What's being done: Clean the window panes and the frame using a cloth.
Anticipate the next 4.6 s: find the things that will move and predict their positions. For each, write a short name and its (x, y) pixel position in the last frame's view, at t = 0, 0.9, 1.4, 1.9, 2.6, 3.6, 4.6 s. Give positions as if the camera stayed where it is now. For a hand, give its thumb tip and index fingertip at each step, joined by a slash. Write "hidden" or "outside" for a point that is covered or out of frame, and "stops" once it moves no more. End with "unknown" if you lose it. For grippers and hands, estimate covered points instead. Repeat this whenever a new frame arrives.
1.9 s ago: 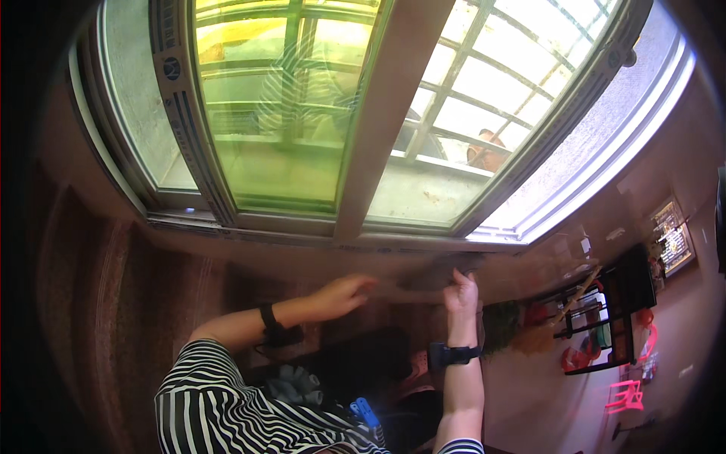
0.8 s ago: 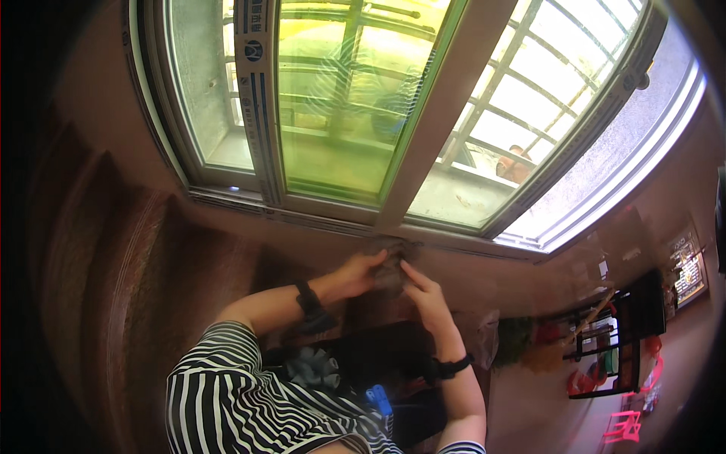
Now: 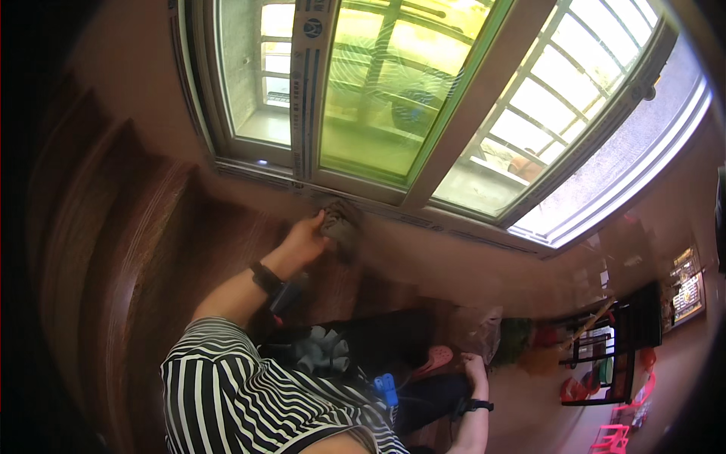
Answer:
grey cleaning cloth: (341, 227) (222, 181) (250, 187) (206, 156) (187, 163) (322, 223) (452, 259)
left hand: (322, 212)/(329, 211) (209, 176)/(210, 173) (267, 194)/(248, 193) (207, 154)/(190, 156) (203, 169)/(192, 165) (327, 215)/(328, 214) (310, 78)/(303, 48)
right hand: (462, 361)/(459, 356) (469, 353)/(466, 351) (470, 352)/(466, 350) (472, 356)/(469, 353) (465, 351)/(463, 348) (467, 352)/(466, 349) (459, 253)/(452, 244)

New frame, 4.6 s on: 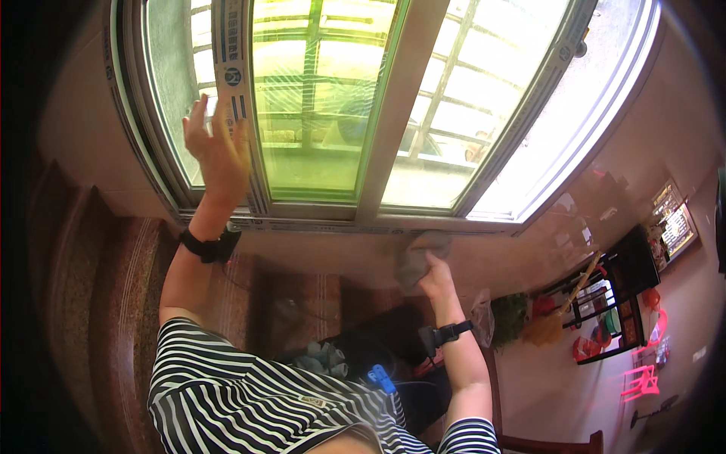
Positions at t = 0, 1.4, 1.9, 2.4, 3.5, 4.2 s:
grey cleaning cloth: (422, 257) (434, 248) (522, 235) (432, 220) (432, 264) (462, 248)
brown-framed sliding window screen: (528, 96) (528, 96) (528, 96) (528, 96) (507, 111) (357, 96)
left hand: (243, 121)/(230, 95) (237, 157)/(222, 145) (238, 160)/(223, 147) (234, 161)/(221, 149) (379, 164)/(358, 128) (223, 150)/(171, 138)
right hand: (427, 250)/(418, 243) (437, 251)/(436, 243) (519, 223)/(520, 224) (411, 233)/(426, 218) (437, 285)/(433, 275) (457, 268)/(462, 248)

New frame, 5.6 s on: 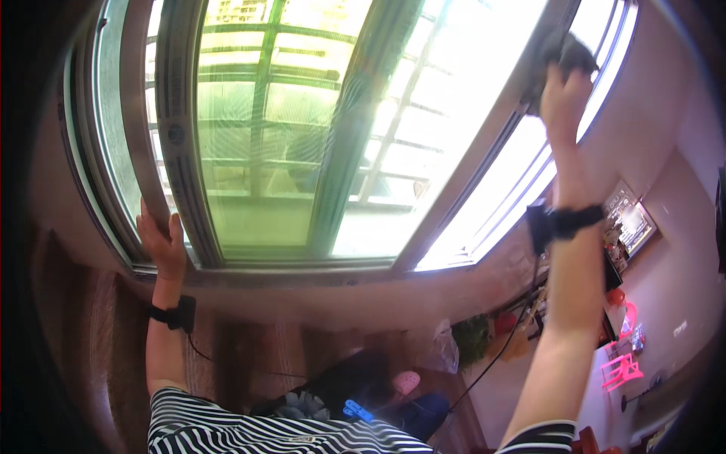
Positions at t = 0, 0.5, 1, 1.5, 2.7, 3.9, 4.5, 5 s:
grey cleaning cloth: (560, 66) (555, 52) (488, 166) (417, 261) (387, 269) (448, 163) (438, 71) (361, 262)
brown-framed sliding window screen: (318, 125) (304, 142) (293, 144) (289, 141) (220, 131) (195, 126) stops
left hand: (170, 214)/(145, 197) (169, 218)/(143, 200) (165, 218)/(142, 201) (164, 217)/(140, 202) (118, 215)/(97, 204) (105, 216)/(87, 212) (103, 219)/(83, 213) unknown
right hand: (546, 62)/(560, 58) (536, 47)/(550, 39) (455, 182)/(478, 167) (405, 280)/(409, 268) (382, 289)/(381, 277) (446, 187)/(446, 177) (411, 102)/(417, 85) (352, 289)/(346, 275)

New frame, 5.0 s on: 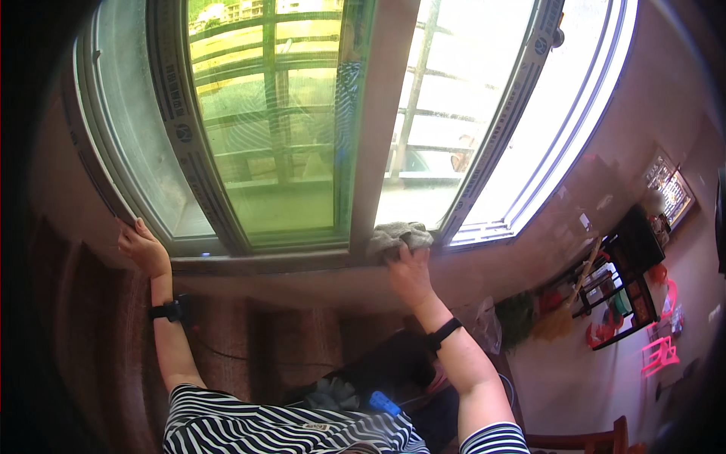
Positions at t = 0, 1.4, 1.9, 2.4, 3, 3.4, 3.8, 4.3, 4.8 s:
grey cleaning cloth: (399, 239) (351, 215) (411, 251) (388, 251) (500, 230) (514, 226) (520, 216) (480, 240) (587, 81)
right hand: (391, 268)/(385, 254) (346, 239)/(342, 225) (415, 271)/(410, 268) (396, 269)/(391, 264) (482, 232)/(492, 221) (494, 225)/(498, 212) (510, 219)/(520, 207) (480, 228)/(474, 222) (581, 97)/(588, 86)

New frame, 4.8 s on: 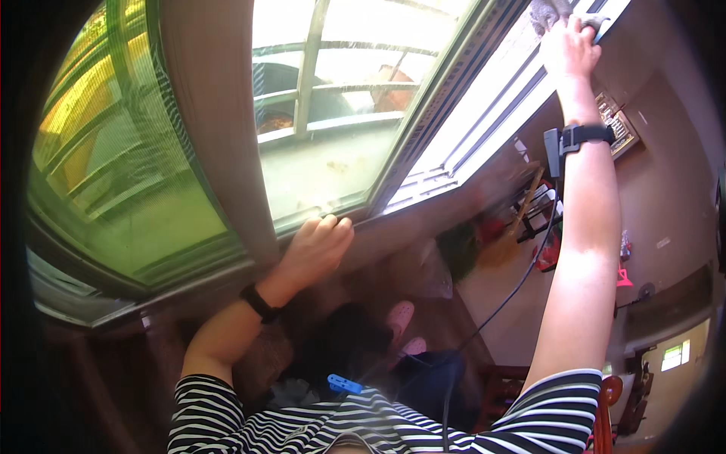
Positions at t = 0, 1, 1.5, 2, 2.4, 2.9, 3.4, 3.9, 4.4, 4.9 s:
grey cleaning cloth: (561, 17) (468, 158) (448, 171) (447, 156) (426, 171) (441, 140) (440, 182) (420, 180) (440, 183) (391, 225)
left hand: (338, 243)/(349, 228) (339, 241)/(347, 228) (417, 230)/(431, 202) (418, 212)/(423, 193) (411, 216)/(418, 195) (407, 217)/(415, 192) (410, 219)/(419, 199) (395, 251)/(406, 230) (339, 274)/(357, 258) (321, 269)/(341, 256)
right hand: (551, 33)/(561, 23) (460, 148)/(459, 135) (452, 142)/(447, 141) (478, 112)/(469, 124) (425, 174)/(427, 157) (463, 102)/(472, 101) (453, 147)/(457, 146) (407, 182)/(422, 172) (446, 170)/(460, 159) (396, 202)/(395, 190)

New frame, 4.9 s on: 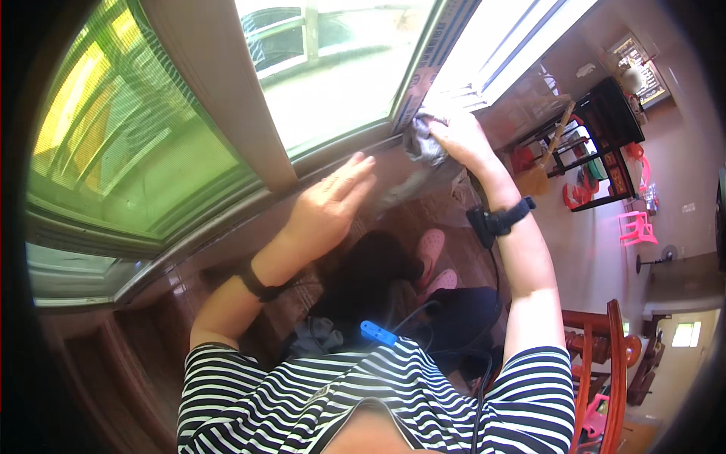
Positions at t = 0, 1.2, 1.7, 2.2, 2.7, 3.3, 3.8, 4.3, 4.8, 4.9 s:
grey cleaning cloth: (422, 148) (266, 258) (526, 216) (443, 188) (394, 157) (405, 137) (364, 152) (349, 163) (337, 186) (324, 196)
brown-framed sliding window screen: (108, 148) (108, 148) (142, 199) (104, 188) stops
sliding glass window pane with latch: (216, 85) (216, 85) (216, 85) (216, 85) (197, 88) (223, 25) (145, 89) (99, 153) (99, 220) (99, 220)
left hand: (347, 195)/(368, 179) (89, 259)/(68, 274) (87, 277)/(73, 294) (187, 197)/(139, 186) (77, 276)/(69, 300) (68, 291)/(72, 287) (78, 304)/(71, 294) (78, 312)/(71, 298) (87, 286)/(80, 274) (87, 297)/(81, 286)
right hand: (427, 122)/(424, 111) (288, 217)/(287, 198) (533, 217)/(535, 209) (458, 175)/(462, 141) (412, 134)/(391, 113) (429, 116)/(426, 80) (399, 137)/(375, 87) (371, 140)/(340, 94) (355, 155)/(338, 148) (341, 165)/(321, 159)

